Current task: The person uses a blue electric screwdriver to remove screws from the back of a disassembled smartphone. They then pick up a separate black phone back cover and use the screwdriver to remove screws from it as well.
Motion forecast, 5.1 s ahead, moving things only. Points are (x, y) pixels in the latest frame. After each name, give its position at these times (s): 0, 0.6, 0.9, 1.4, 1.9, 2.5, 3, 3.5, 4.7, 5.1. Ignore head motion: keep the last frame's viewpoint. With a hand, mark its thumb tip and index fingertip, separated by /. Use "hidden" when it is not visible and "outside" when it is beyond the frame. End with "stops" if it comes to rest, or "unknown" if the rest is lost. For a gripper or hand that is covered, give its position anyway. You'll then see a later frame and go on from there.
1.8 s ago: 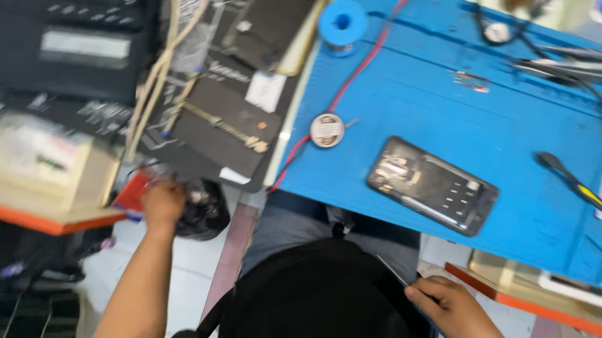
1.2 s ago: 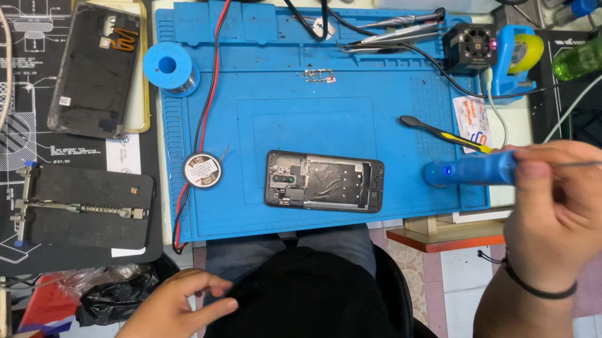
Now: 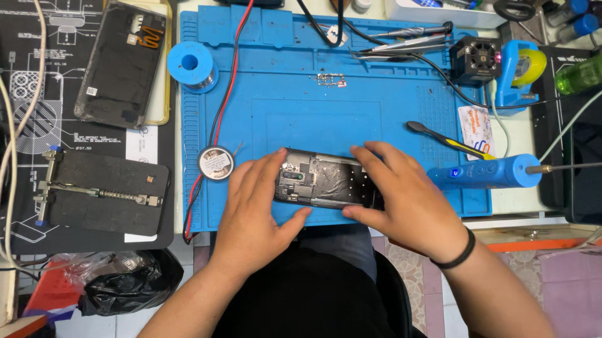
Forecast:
black smartphone with its back removed: (328, 181) (329, 171) (314, 186) (345, 227) (360, 226) (362, 227) (351, 227) (287, 218) (316, 226) (308, 238)
left hand: (306, 211)/(281, 150) (279, 189)/(236, 137) (270, 185)/(336, 178) (295, 247)/(352, 187) (321, 295)/(349, 203) (364, 276)/(348, 194) (362, 299)/(349, 203) (311, 267)/(275, 181) (320, 239)/(324, 213) (309, 248)/(313, 218)
right hand: (352, 212)/(358, 153) (340, 216)/(344, 157) (310, 226)/(336, 168) (333, 242)/(350, 229) (348, 260)/(365, 250) (365, 251)/(406, 241) (372, 257)/(388, 243) (383, 281)/(402, 257) (378, 250)/(389, 226) (354, 255)/(368, 235)

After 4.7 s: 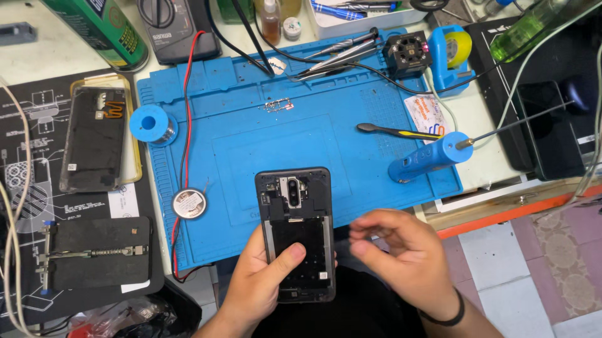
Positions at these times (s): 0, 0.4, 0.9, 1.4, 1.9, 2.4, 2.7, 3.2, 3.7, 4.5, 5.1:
black smartphone with its back removed: (296, 236) (291, 249) (311, 256) (322, 252) (336, 244) (285, 245) (212, 230) (235, 224) (285, 238) (298, 246) (301, 239)
left hand: (300, 247)/(303, 222) (291, 258)/(293, 229) (313, 276)/(308, 242) (326, 273)/(318, 236) (313, 275)/(325, 240) (289, 260)/(288, 235) (222, 246)/(210, 205) (241, 232)/(239, 202) (286, 237)/(288, 219) (304, 250)/(301, 224) (308, 242)/(301, 221)
right hand: (362, 246)/(367, 221) (330, 256)/(337, 234) (340, 257)/(343, 246) (358, 253)/(367, 237) (348, 233)/(361, 199) (342, 236)/(346, 215) (375, 253)/(382, 233) (480, 198)/(479, 171) (378, 260)/(368, 243) (345, 246)/(329, 251) (344, 229)/(334, 240)

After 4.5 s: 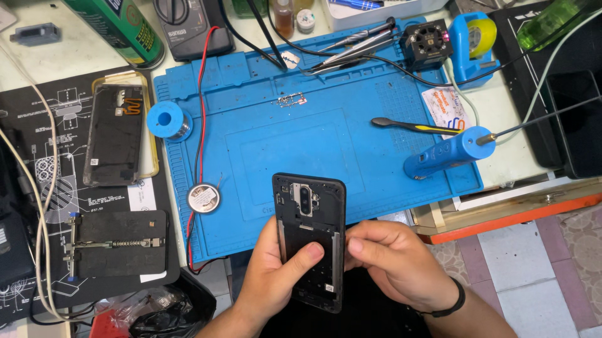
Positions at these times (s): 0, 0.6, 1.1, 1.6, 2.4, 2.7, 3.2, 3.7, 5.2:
black smartphone with its back removed: (310, 241) (313, 235) (316, 241) (308, 211) (305, 186) (301, 187) (309, 184) (301, 189) (301, 189)
blue electric screwdriver: (451, 153) (451, 153) (451, 153) (451, 153) (451, 153) (451, 153) (447, 146) (414, 274) (386, 287)
left hand: (316, 246)/(313, 219) (320, 238)/(313, 216) (324, 247)/(318, 221) (316, 227)/(311, 203) (273, 236)/(235, 200) (283, 226)/(277, 185) (313, 215)/(305, 159) (355, 257)/(369, 205) (342, 278)/(360, 212)
right hand: (358, 243)/(342, 247) (357, 225)/(347, 236) (362, 234)/(353, 245) (334, 257)/(331, 201) (331, 215)/(295, 156) (343, 229)/(331, 178) (428, 147)/(451, 130) (397, 253)/(391, 250) (372, 272)/(369, 270)

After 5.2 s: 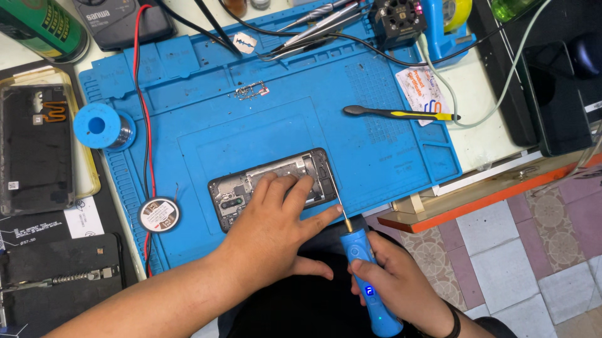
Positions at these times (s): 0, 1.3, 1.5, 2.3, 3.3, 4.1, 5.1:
black smartphone with its back removed: (273, 190) (279, 187) (280, 187) (286, 191) (293, 199) (295, 197) (291, 177)
blue electric screwdriver: (370, 282) (417, 245) (413, 242) (375, 168) (343, 182) (343, 178) (387, 211)
left hand: (325, 278)/(339, 208) (259, 226)/(278, 153) (262, 224)/(287, 149) (286, 209)/(261, 179) (313, 232)/(276, 192) (310, 230)/(269, 188) (298, 210)/(229, 177)
right hand: (354, 264)/(352, 262) (406, 226)/(393, 215) (399, 225)/(387, 207) (367, 188)/(351, 145) (353, 206)/(340, 167) (355, 200)/(344, 162) (383, 227)/(380, 192)

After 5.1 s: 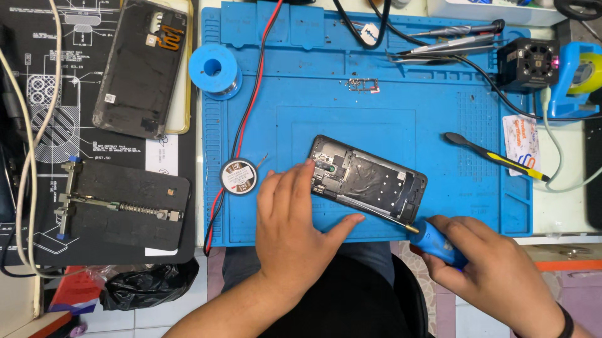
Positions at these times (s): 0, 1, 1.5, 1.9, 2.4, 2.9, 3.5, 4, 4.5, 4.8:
black smartphone with its back removed: (367, 182) (361, 178) (360, 179) (359, 178) (360, 179) (340, 189) (362, 170) (373, 170) (365, 166) (363, 167)
blue electric screwdriver: (444, 246) (426, 244) (426, 246) (424, 244) (453, 254) (442, 282) (434, 295) (426, 316) (407, 307) (409, 307)
left hand: (358, 216)/(308, 161) (357, 214)/(330, 179) (357, 214)/(329, 179) (354, 211)/(326, 179) (340, 214)/(363, 139) (346, 197)/(317, 185) (368, 201)/(354, 179) (382, 251)/(386, 217) (370, 269)/(398, 222) (371, 275)/(400, 220)
right hand: (425, 258)/(433, 223) (412, 255)/(418, 217) (408, 260)/(418, 218) (401, 255)/(412, 215) (435, 268)/(448, 232) (431, 279)/(434, 253) (441, 271)/(417, 249) (419, 300)/(403, 264) (397, 288)/(383, 262) (398, 289)/(386, 269)

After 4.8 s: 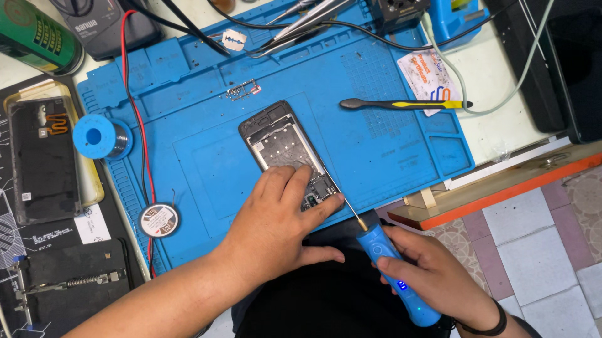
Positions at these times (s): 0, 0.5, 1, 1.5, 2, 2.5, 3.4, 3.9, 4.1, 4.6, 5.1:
blue electric screwdriver: (397, 275) (393, 279) (390, 273) (385, 268) (388, 276) (385, 269) (381, 246) (384, 229) (380, 234) (385, 250) (354, 257)
left hand: (336, 260)/(342, 198) (338, 266)/(338, 200) (337, 267)/(338, 200) (341, 266)/(338, 195) (340, 269)/(337, 197) (342, 267)/(337, 195) (346, 264)/(329, 185) (350, 261)/(330, 177) (348, 257)/(327, 177) (322, 191)/(279, 108) (317, 203)/(303, 121)
right hand: (378, 262)/(367, 245) (375, 264)/(368, 258) (371, 262)/(367, 257) (366, 254)/(363, 250) (368, 264)/(368, 256) (366, 257)/(362, 243) (364, 252)/(375, 211) (368, 245)/(378, 193) (361, 244)/(373, 195) (365, 234)/(370, 200) (341, 250)/(342, 212)

